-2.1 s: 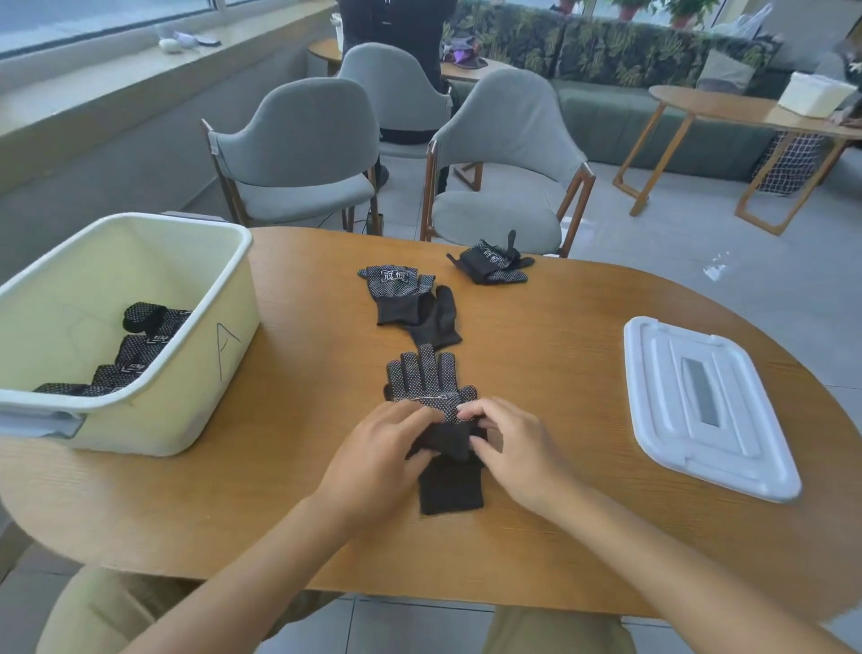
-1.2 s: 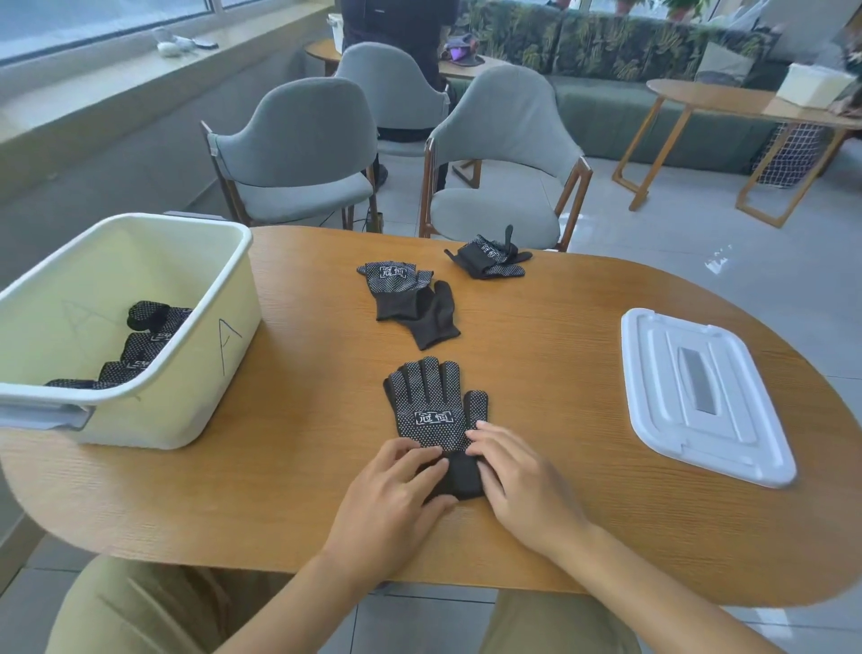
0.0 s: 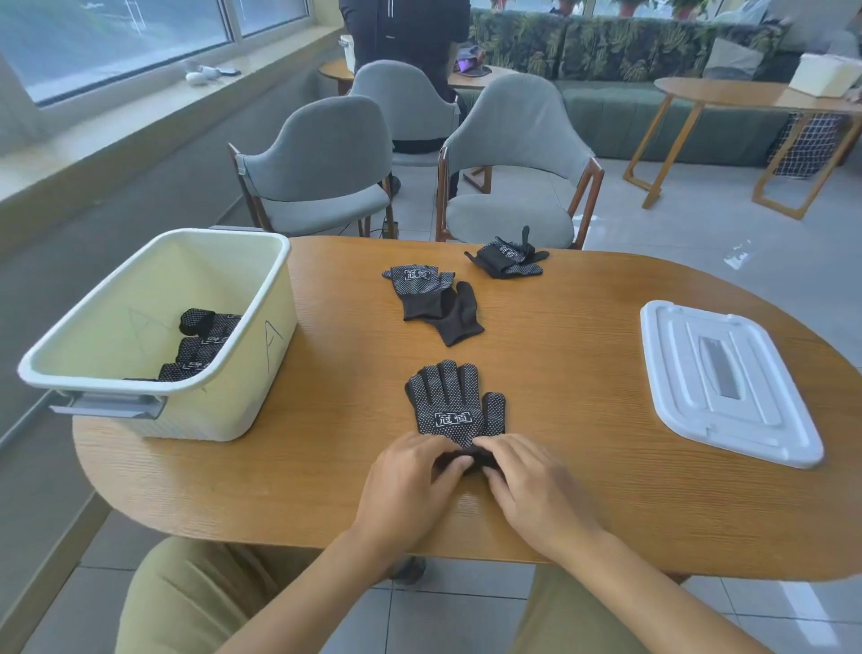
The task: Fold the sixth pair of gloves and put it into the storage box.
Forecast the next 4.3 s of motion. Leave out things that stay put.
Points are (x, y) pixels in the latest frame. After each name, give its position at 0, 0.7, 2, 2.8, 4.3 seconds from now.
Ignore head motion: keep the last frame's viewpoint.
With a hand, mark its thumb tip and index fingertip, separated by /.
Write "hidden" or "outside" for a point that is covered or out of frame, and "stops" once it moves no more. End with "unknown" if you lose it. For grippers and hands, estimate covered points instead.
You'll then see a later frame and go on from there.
left hand: (470, 457)/(462, 451) (453, 435)/(444, 428) (439, 447)/(431, 411) (442, 412)/(434, 415) (441, 397)/(432, 381)
right hand: (486, 474)/(476, 444) (474, 436)/(481, 428) (466, 451)/(472, 429) (473, 422)/(475, 413) (455, 403)/(461, 381)

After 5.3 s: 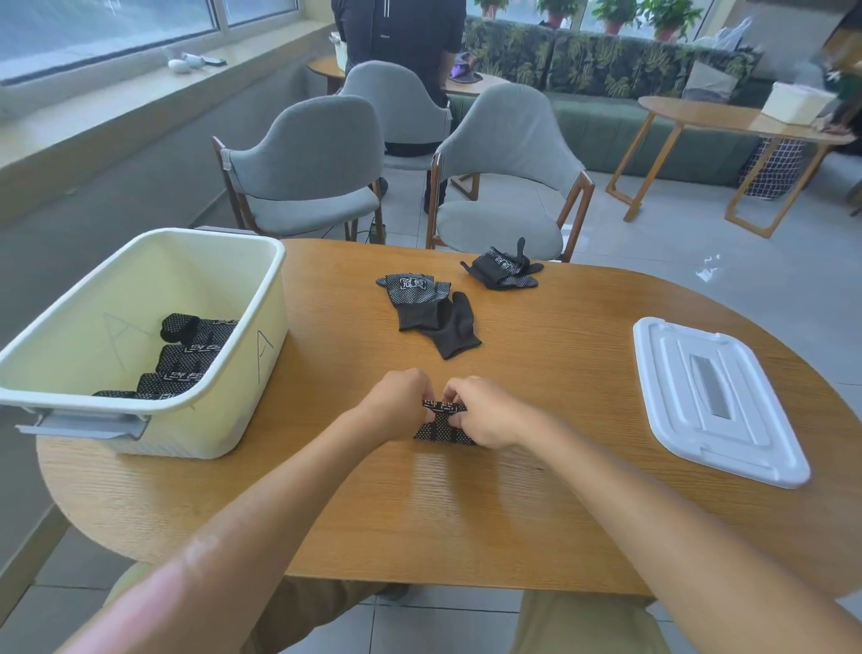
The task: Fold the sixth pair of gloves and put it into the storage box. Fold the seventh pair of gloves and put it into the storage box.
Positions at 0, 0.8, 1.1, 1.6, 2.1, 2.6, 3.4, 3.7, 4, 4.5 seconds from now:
pair of black dotted gloves: (443, 422) (233, 287) (153, 291) (169, 364) (168, 377) (156, 380) stops
black dotted glove: (416, 297) (416, 297) (416, 297) (416, 297) (416, 297) (416, 297) (416, 297) (416, 297) (414, 296) (439, 267)
left hand: (430, 410)/(426, 398) (235, 273)/(238, 257) (160, 288)/(162, 273) (168, 371)/(178, 351) (178, 376)/(176, 356) (204, 317)/(195, 305) (355, 407)/(337, 409) (353, 407)/(333, 416) stops
right hand: (449, 415)/(441, 398) (273, 279)/(259, 261) (191, 282)/(191, 268) (177, 360)/(205, 351) (176, 372)/(198, 349) (216, 283)/(218, 277) (452, 345)/(451, 340) (437, 321)/(447, 329) (420, 307)/(443, 313) (467, 233)/(468, 229)

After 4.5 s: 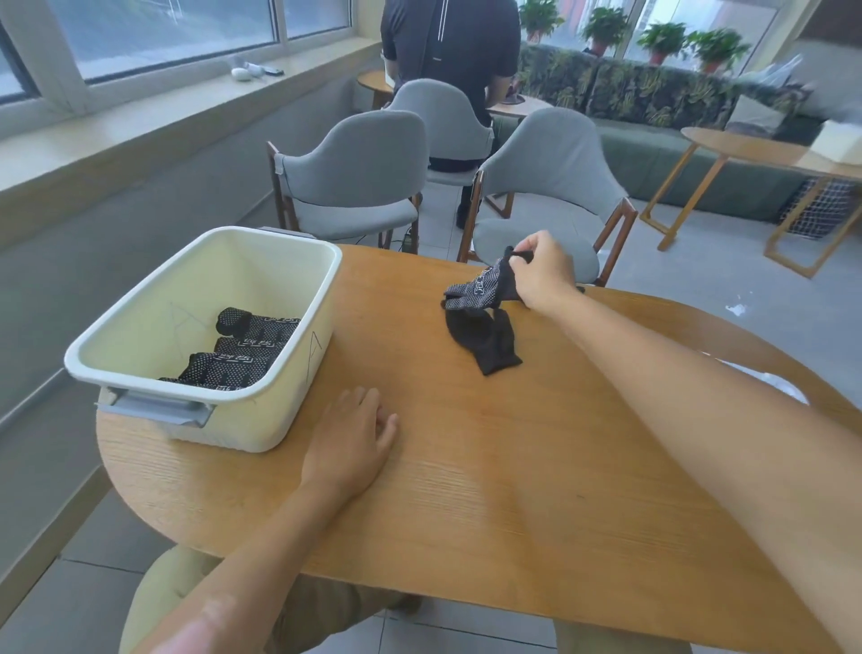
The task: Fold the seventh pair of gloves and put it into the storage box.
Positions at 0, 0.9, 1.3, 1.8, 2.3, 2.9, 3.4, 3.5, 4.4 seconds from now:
black dotted glove: (488, 283) (449, 423) (449, 423) (449, 423) (449, 423) (449, 423) hidden hidden hidden
black dotted glove: (485, 337) (485, 337) (478, 332) (493, 295) (461, 297) (440, 404) (444, 411) stops
left hand: (393, 416)/(375, 425) (391, 415)/(374, 424) (391, 414)/(373, 424) (391, 415)/(374, 426) (390, 414)/(375, 425) (392, 416)/(373, 425) (392, 417)/(374, 425) (392, 417)/(374, 425) (472, 488)/(460, 452)
right hand: (521, 253)/(522, 248) (481, 386)/(488, 388) (488, 352)/(523, 357) (517, 256)/(513, 238) (481, 245)/(468, 232) (454, 457)/(441, 432) (478, 438)/(465, 438) (479, 464)/(463, 454) (464, 380)/(447, 360)

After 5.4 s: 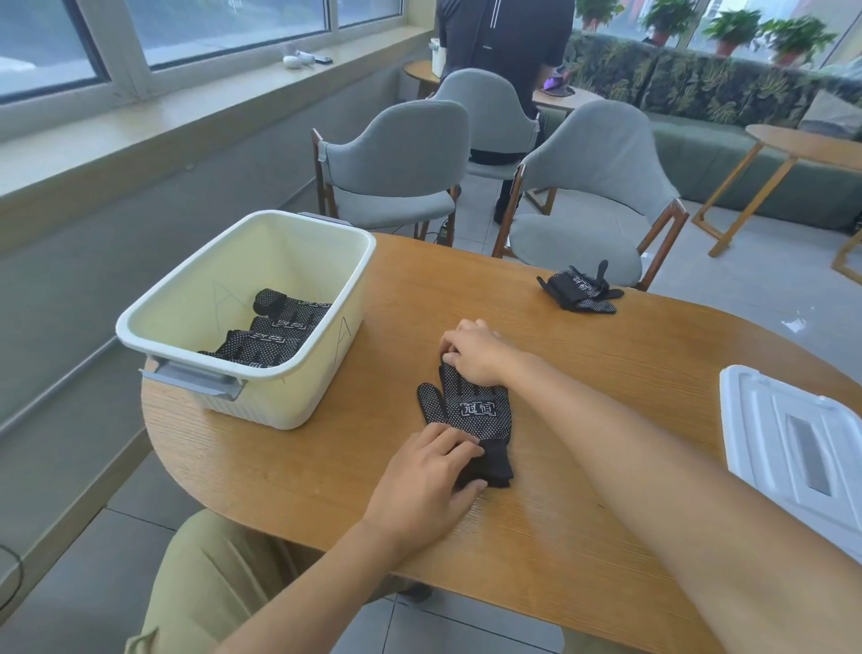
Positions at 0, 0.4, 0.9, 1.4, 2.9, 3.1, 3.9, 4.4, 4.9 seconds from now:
black dotted glove: (471, 413) (472, 410) (472, 413) (475, 424) (472, 409) (472, 422) (471, 419) (473, 419) (474, 444)
left hand: (486, 479)/(481, 448) (484, 480)/(480, 449) (475, 477)/(465, 463) (475, 493)/(467, 464) (456, 457)/(453, 426) (449, 461)/(453, 437) (457, 411)/(440, 406) (458, 448)/(450, 418) (455, 471)/(448, 448)
right hand: (443, 355)/(440, 354) (463, 347)/(458, 336) (524, 449)/(507, 429) (497, 485)/(490, 465) (492, 452)/(489, 427) (495, 464)/(491, 442) (486, 415)/(498, 418) (489, 453)/(494, 417) (494, 470)/(493, 447)

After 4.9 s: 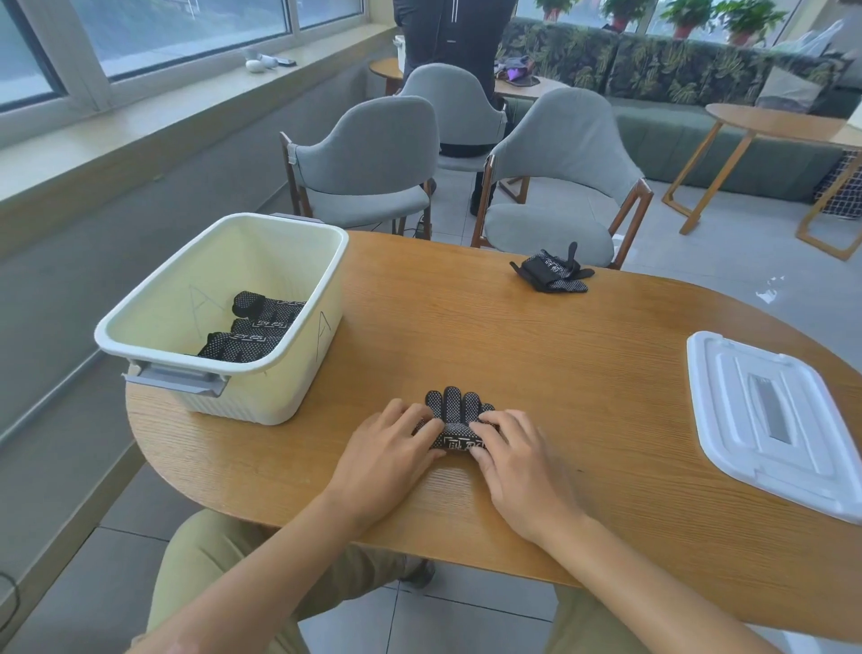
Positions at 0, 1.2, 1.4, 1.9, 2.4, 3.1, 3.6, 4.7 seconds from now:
black dotted glove: (457, 422) (455, 407) (452, 409) (447, 397) (378, 304) (234, 232) (256, 306) (258, 317)
left hand: (441, 449)/(433, 429) (451, 401)/(447, 381) (450, 402)/(446, 384) (446, 387)/(447, 372) (385, 294)/(386, 279) (246, 240)/(248, 217) (258, 308)/(268, 287) (286, 285)/(281, 272)
right hand: (477, 445)/(475, 424) (460, 405)/(457, 382) (461, 405)/(453, 383) (459, 389)/(454, 368) (403, 294)/(396, 271) (281, 230)/(267, 213) (287, 309)/(283, 294) (305, 257)/(298, 252)

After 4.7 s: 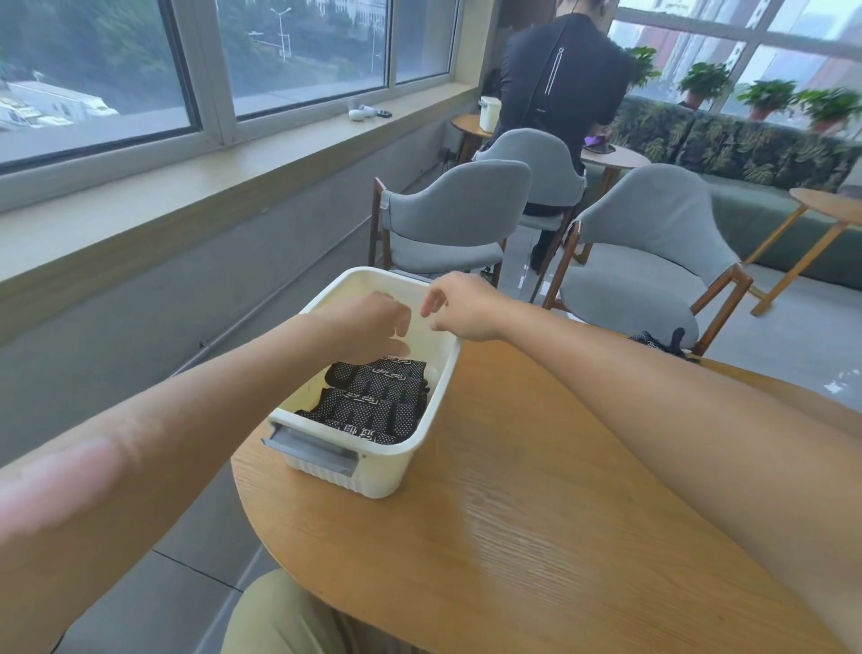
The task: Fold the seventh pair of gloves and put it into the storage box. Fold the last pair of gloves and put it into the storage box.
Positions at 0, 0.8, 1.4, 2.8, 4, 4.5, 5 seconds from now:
black dotted glove: (667, 345) (667, 345) (667, 345) (625, 473) (649, 418) (621, 492) (631, 480)
black dotted glove: hidden hidden hidden (640, 521) (674, 535) (676, 589) (676, 589)
left hand: (408, 349)/(401, 334) (559, 462)/(543, 449) (543, 467)/(527, 468) (535, 463)/(525, 469) (635, 578)/(632, 574) (586, 524)/(590, 530) (586, 527)/(591, 534)
right hand: (430, 323)/(422, 317) (636, 438)/(630, 435) (640, 404)/(635, 386) (646, 576)/(627, 566) (688, 381)/(687, 376) (637, 579)/(621, 551) (687, 523)/(673, 503)

